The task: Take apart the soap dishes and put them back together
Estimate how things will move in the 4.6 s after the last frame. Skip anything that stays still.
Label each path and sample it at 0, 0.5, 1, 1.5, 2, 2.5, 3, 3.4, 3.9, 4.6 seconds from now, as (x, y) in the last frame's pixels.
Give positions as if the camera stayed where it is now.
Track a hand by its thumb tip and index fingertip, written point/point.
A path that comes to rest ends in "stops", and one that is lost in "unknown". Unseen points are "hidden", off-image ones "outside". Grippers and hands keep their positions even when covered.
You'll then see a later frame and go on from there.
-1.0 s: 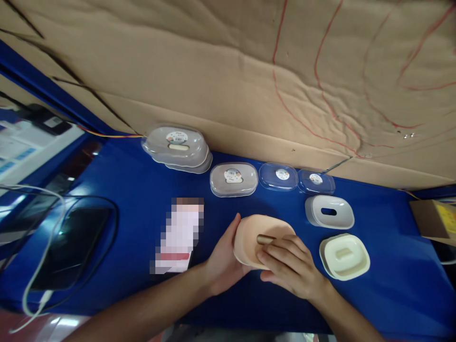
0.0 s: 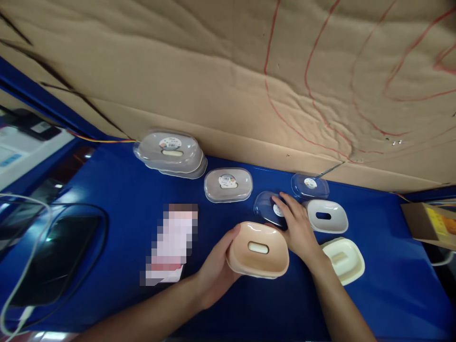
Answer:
peach slotted soap dish tray: (259, 249) (261, 247) (258, 241) (260, 245) (257, 242) (258, 243) (258, 243) (267, 232) (273, 192) (276, 192)
clear lid with sticker: (271, 208) (259, 243) (259, 240) (259, 242) (258, 241) (259, 241) (258, 241) (269, 231) (276, 190) (278, 190)
cream soap dish base: (259, 249) (257, 247) (255, 241) (257, 245) (254, 242) (254, 242) (254, 244) (265, 233) hidden hidden
cream soap dish base: (343, 260) (343, 260) (343, 260) (343, 260) (343, 260) (343, 260) (343, 260) (343, 260) (343, 260) (293, 254)
left hand: (243, 225)/(261, 230) (236, 219)/(270, 231) (238, 218)/(267, 225) (237, 220)/(269, 227) (234, 217)/(267, 223) (235, 217)/(266, 223) (234, 218)/(266, 224) (236, 218)/(261, 217) (249, 236)/(264, 237) (265, 244)/(271, 237)
right hand: (269, 221)/(273, 197) (260, 270)/(262, 228) (258, 267)/(257, 226) (260, 270)/(258, 228) (257, 271)/(257, 229) (256, 268)/(256, 228) (254, 270)/(255, 229) (264, 250)/(268, 216) (283, 210)/(288, 184) (286, 288)/(283, 253)

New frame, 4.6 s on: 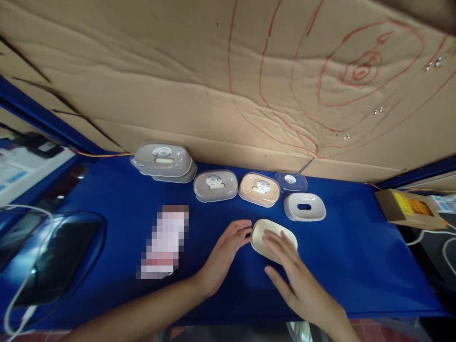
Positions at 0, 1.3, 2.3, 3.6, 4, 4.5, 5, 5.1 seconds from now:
light gray slotted soap dish tray: (305, 207) (262, 234) (250, 237) (248, 239) stops
clear lid with sticker: (291, 181) (291, 181) (291, 181) (251, 237) stops
cream soap dish base: (274, 239) (234, 234) (248, 234) (245, 236) (245, 236) (245, 235) (248, 242) (246, 240)
left hand: (247, 231)/(252, 226) (232, 216)/(254, 218) (235, 223)/(249, 221) (234, 215)/(252, 225) (233, 217)/(252, 226) (238, 221)/(251, 226) stops
right hand: (268, 270)/(262, 238) (256, 257)/(252, 233) (285, 209)/(281, 192) (258, 260)/(247, 228) (254, 266)/(246, 227) stops

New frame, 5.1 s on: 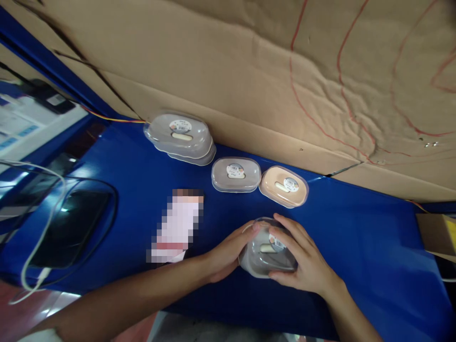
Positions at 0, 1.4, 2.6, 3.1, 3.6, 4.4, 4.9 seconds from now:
light gray slotted soap dish tray: (268, 249) (321, 215) (346, 205) stops
dark gray slotted soap dish tray: (236, 175) (236, 175) (242, 199) (265, 274) (259, 269) (257, 262) (242, 243)
clear lid with sticker: (271, 245) (331, 216) (349, 201) stops
clear lid with sticker: (236, 171) (236, 171) (241, 195) (261, 265) (236, 187) stops
cream soap dish base: hidden hidden hidden hidden (264, 270) (261, 263) (271, 286)
left hand: (261, 224)/(274, 223) (259, 226)/(275, 225) (235, 213)/(246, 185) (258, 302)/(275, 249) (239, 201)/(243, 175) (257, 301)/(256, 238) (248, 272)/(245, 227)
right hand: (270, 271)/(269, 230) (313, 232)/(333, 204) (289, 230)/(281, 216) (268, 318)/(264, 240) (271, 297)/(268, 233) (276, 305)/(279, 228) (286, 270)/(281, 241)

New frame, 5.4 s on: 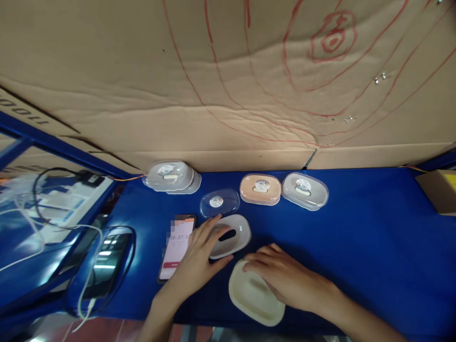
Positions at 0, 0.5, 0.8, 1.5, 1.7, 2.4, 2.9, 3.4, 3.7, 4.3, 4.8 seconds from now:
peach slotted soap dish tray: (260, 189) (260, 189) (260, 189) (273, 215) (273, 214) (248, 226) (257, 248) (266, 224) (278, 211) (270, 205) (269, 208)
dark gray slotted soap dish tray: (229, 236) (222, 229) stops
clear lid with sticker: (261, 186) (261, 186) (261, 186) (274, 213) (275, 212) (271, 196) (258, 186) (255, 182) stops
cream soap dish base: hidden hidden hidden hidden hidden hidden (185, 274) (197, 246) (202, 248) (224, 243) (241, 250)
cream soap dish base: (256, 292) (265, 274) (251, 273) (223, 264) stops
left hand: (227, 251)/(230, 229) (249, 281)/(255, 258) (240, 285)/(248, 271) (243, 242)/(250, 237) (240, 226)/(246, 219) (230, 236)/(232, 201) (246, 274)/(246, 216) (246, 264)/(236, 210) (247, 274)/(241, 218) (255, 282)/(245, 231) (257, 294)/(257, 254)
right hand: (261, 275)/(243, 272) (271, 238)/(261, 234) (272, 222)/(265, 204) (274, 231)/(273, 208) (275, 231)/(278, 206) (276, 210)/(277, 189) (265, 199)/(261, 183) (270, 250)/(265, 206) (280, 226)/(277, 199) (280, 219)/(271, 200) (286, 230)/(270, 212)

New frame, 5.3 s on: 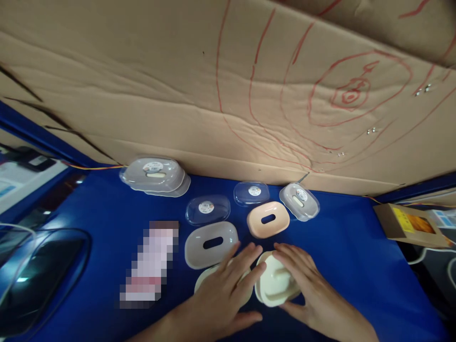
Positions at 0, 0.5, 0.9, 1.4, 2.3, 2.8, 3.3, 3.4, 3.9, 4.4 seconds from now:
light gray slotted soap dish tray: (299, 201) (299, 201) (304, 209) (296, 226) (257, 263) (259, 261) (307, 228) (306, 226) (296, 226) (296, 226)
clear lid with sticker: (301, 198) (301, 198) (306, 205) (305, 226) (287, 200) stops
cream soap dish base: (276, 278) (272, 263) stops
cream soap dish base: hidden hidden hidden hidden (258, 261) (260, 260) (276, 294) (291, 304) (316, 278) (320, 269)
left hand: (255, 322)/(263, 267) (227, 302)/(243, 276) (272, 286)/(280, 250) (267, 289)/(260, 233) (256, 295)/(245, 232) (252, 305)/(242, 230) outside/(272, 265) outside/(292, 284) (315, 309)/(308, 266) (247, 293)/(259, 275)
right hand: (284, 299)/(270, 256) (284, 261)/(276, 235) (300, 220)/(307, 206) (303, 236)/(312, 212) (294, 213)/(294, 199) (264, 298)/(264, 239) (307, 243)/(312, 222) (307, 240)/(309, 220) (309, 243)/(309, 221) (301, 257)/(288, 242)

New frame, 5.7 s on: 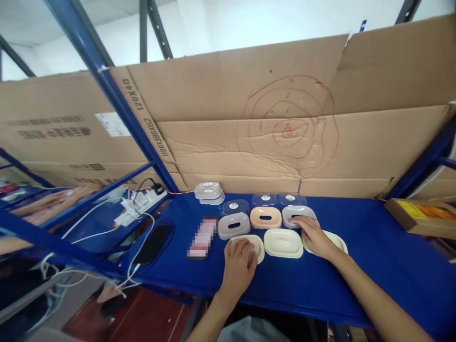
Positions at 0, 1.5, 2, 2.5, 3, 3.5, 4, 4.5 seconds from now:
dark gray slotted soap dish tray: (234, 225) (243, 221) (245, 238) (244, 244) (248, 249) (252, 233) (253, 247) (250, 235)
clear lid with sticker: (235, 206) (235, 206) (235, 206) (235, 206) (235, 206) (235, 206) (234, 207) (251, 231)
cream soap dish base: (246, 249) (246, 249) (245, 247) (243, 245) (248, 247) (251, 231) (253, 246) (250, 236)
left hand: (251, 251)/(256, 248) (245, 231)/(246, 207) (244, 250)/(247, 227) (240, 260)/(252, 230) (242, 261)/(254, 227) (241, 218)/(249, 220) (243, 227)/(249, 233) (237, 222)/(246, 224)
right hand: (305, 231)/(290, 223) (258, 259)/(247, 253) (263, 249)/(258, 238) (257, 254)/(253, 239) (260, 258)/(253, 256) (258, 257)/(255, 240) (236, 217)/(231, 200) (252, 244)/(250, 219)

